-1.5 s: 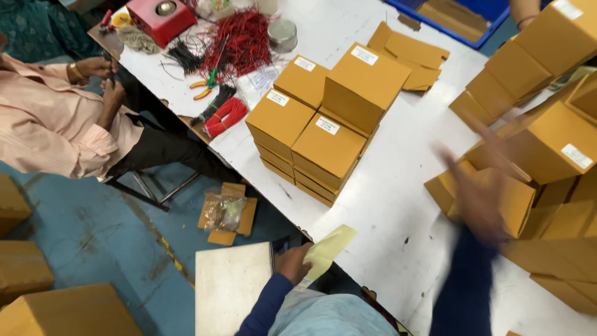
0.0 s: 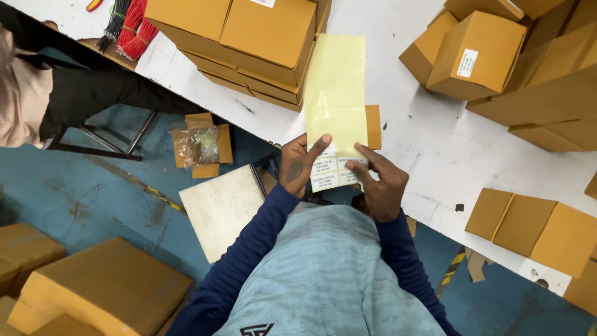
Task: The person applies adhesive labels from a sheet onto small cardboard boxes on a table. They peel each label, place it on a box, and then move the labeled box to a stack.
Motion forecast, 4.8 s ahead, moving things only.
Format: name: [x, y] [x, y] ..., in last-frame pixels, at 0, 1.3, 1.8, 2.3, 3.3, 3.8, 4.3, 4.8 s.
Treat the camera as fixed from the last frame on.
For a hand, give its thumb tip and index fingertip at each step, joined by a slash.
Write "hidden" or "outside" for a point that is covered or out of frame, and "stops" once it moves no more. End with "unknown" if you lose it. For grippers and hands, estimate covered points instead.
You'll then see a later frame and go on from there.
yellow label backing sheet: [336, 110] [306, 166] [318, 174] [286, 177] [297, 116] [319, 153] [368, 125] [399, 130]
small brown cardboard box: [371, 127] [371, 127] [357, 128] outside outside stops
small brown cardboard box: [550, 234] [550, 234] [550, 234] [550, 234] [550, 234] [549, 231] [433, 161] [496, 139]
white printed label: [351, 164] [338, 113] [342, 114] outside outside stops
left hand: [327, 138]/[332, 136] [307, 147]/[331, 113] [305, 159]/[313, 119] [268, 181]/[275, 168] [278, 121]/[268, 84] [299, 143]/[304, 133] [351, 120]/[351, 109] [383, 125]/[381, 137]
right hand: [348, 163]/[360, 144] [341, 109]/[360, 103] [363, 113]/[373, 94] [355, 92]/[414, 10] outside [500, 240]/[576, 244] [394, 181]/[427, 144] [396, 154]/[418, 136]

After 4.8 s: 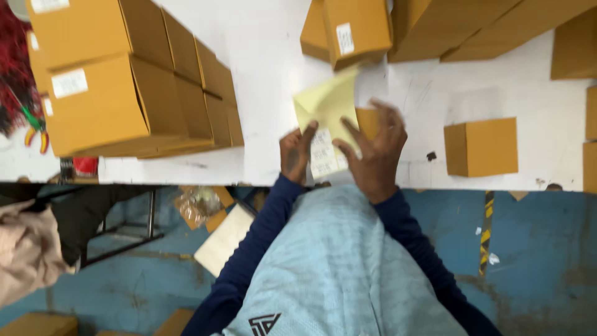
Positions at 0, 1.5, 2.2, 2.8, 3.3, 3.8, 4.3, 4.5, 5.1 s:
yellow label backing sheet: [328, 121] [311, 168] [313, 173] [296, 185] [295, 185] [299, 180] [300, 177] [302, 174] [303, 170]
small brown cardboard box: [369, 124] [369, 124] [337, 126] [340, 129] [343, 128] [346, 127] [348, 125] stops
left hand: [314, 123]/[323, 132] [314, 142]/[336, 112] [319, 144]/[334, 110] [303, 167]/[310, 135] [298, 168]/[309, 138] [295, 163]/[309, 137] [294, 156]/[310, 135] stops
right hand: [333, 146]/[342, 122] [348, 109]/[357, 105] [355, 104]/[359, 103] [348, 131]/[367, 100] [348, 130]/[367, 101] [348, 130]/[367, 101] [348, 127]/[367, 100] [348, 125]/[366, 99] [348, 129]/[376, 101]

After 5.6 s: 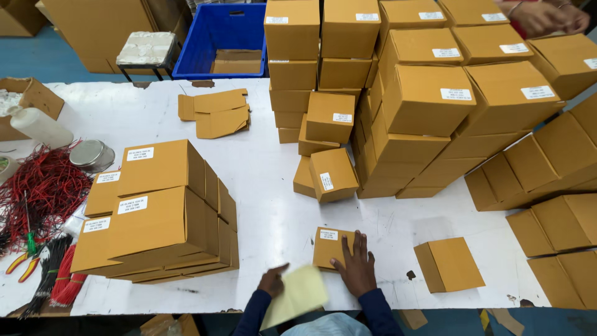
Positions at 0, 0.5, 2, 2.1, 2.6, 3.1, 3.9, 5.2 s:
yellow label backing sheet: [294, 296] [302, 250] [360, 261] [362, 256] [355, 246] [359, 249] [336, 240] [345, 251]
small brown cardboard box: [334, 249] [334, 249] [338, 253] [336, 256] [340, 266] [332, 258] [339, 275] [328, 271]
white printed label: [328, 234] [328, 234] [326, 239] [321, 244] hidden hidden hidden [313, 263]
left hand: [279, 276]/[295, 257] [285, 256]/[284, 232] [345, 287]/[368, 246] [347, 288]/[368, 247] [357, 281]/[364, 244] [342, 236]/[341, 206] [341, 272]/[334, 248] [331, 286]/[293, 252]
right hand: [332, 261]/[345, 236] [333, 261]/[346, 237] [340, 289]/[355, 268] [332, 290]/[353, 266] [336, 281]/[358, 258] [342, 281]/[359, 259] [353, 282]/[352, 268] [346, 277]/[354, 266]

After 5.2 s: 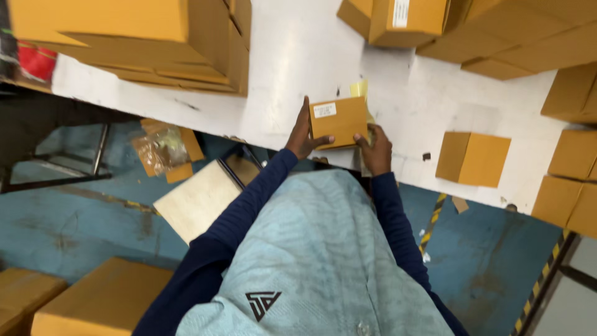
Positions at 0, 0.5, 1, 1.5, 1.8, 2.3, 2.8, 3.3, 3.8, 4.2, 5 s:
yellow label backing sheet: [364, 107] [343, 93] [358, 95] [355, 90] [350, 107] [342, 114] [337, 108] [360, 90] [440, 108] [505, 122] [324, 42]
small brown cardboard box: [339, 123] [312, 114] [310, 115] [315, 111] [305, 124] outside outside outside outside stops
small brown cardboard box: [473, 160] [473, 160] [473, 160] [473, 160] [473, 160] [473, 160] [473, 160] [466, 156] [460, 153] [456, 151] [274, 127]
white printed label: [325, 110] [297, 100] [296, 100] [300, 95] [219, 89] outside outside outside hidden hidden hidden
left hand: [338, 139]/[306, 91] [313, 129]/[283, 84] [315, 130]/[287, 89] [320, 138]/[303, 84] [309, 137]/[317, 100] outside outside outside outside [198, 153]/[205, 152] [279, 124]/[280, 114]
right hand: [355, 134]/[366, 125] [333, 125]/[344, 119] [306, 131]/[351, 112] [326, 125]/[352, 106] [351, 109]/[355, 107] [341, 119]/[347, 105] [335, 109]/[341, 94] [342, 87]/[347, 69] [422, 99]/[438, 90] [465, 119]/[492, 118] [318, 106]/[322, 74]

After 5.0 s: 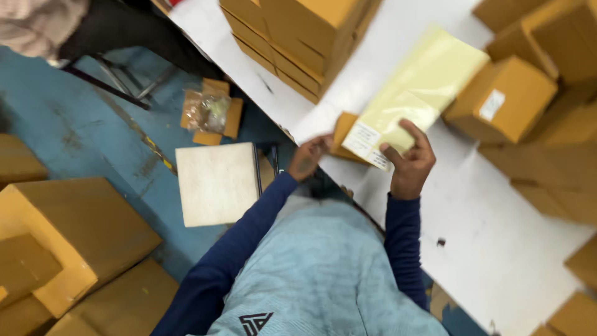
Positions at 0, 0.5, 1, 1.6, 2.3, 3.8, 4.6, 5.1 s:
yellow label backing sheet: [415, 98] [352, 111] [308, 117] [299, 174] [303, 175] [286, 175] [300, 155] [318, 130]
small brown cardboard box: [349, 138] [371, 130] [371, 130] [371, 130] [371, 130] outside outside outside
small brown cardboard box: [499, 101] [499, 101] [499, 101] [499, 101] [499, 101] [499, 101] [498, 108] [374, 137]
white printed label: [366, 134] [335, 160] [366, 150] [349, 125] [347, 129] outside outside outside
left hand: [333, 143]/[335, 136] [339, 137]/[342, 155] [293, 144]/[295, 140] [279, 169]/[311, 150] [304, 153]/[339, 131] [275, 175]/[276, 163] [286, 149]/[289, 141] [296, 140]/[296, 133]
right hand: [379, 146]/[397, 123] [346, 162]/[358, 147] [375, 151]/[374, 150] [359, 123]/[361, 127] [355, 126]/[368, 134] outside [469, 105]/[529, 91] [368, 139]/[402, 129]

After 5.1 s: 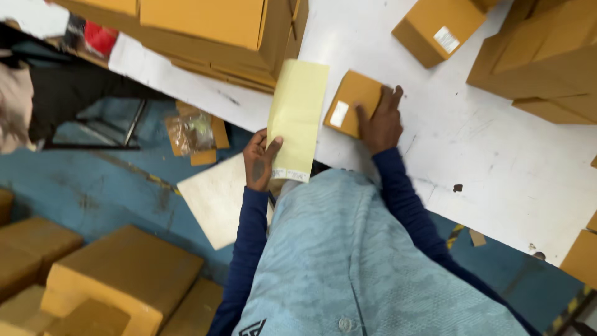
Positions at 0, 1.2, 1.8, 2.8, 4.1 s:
yellow label backing sheet: [298, 119] [307, 111] [325, 100] [328, 154] [277, 198]
small brown cardboard box: [355, 105] [470, 7] outside stops
left hand: [280, 138]/[277, 130] [292, 131]/[296, 124] [292, 134]/[281, 118] [311, 167]/[302, 142] [232, 168]/[233, 158]
right hand: [352, 107]/[382, 84] [445, 16]/outside [349, 137]/[351, 112] [342, 159]/[341, 147] [289, 174]/[287, 160]

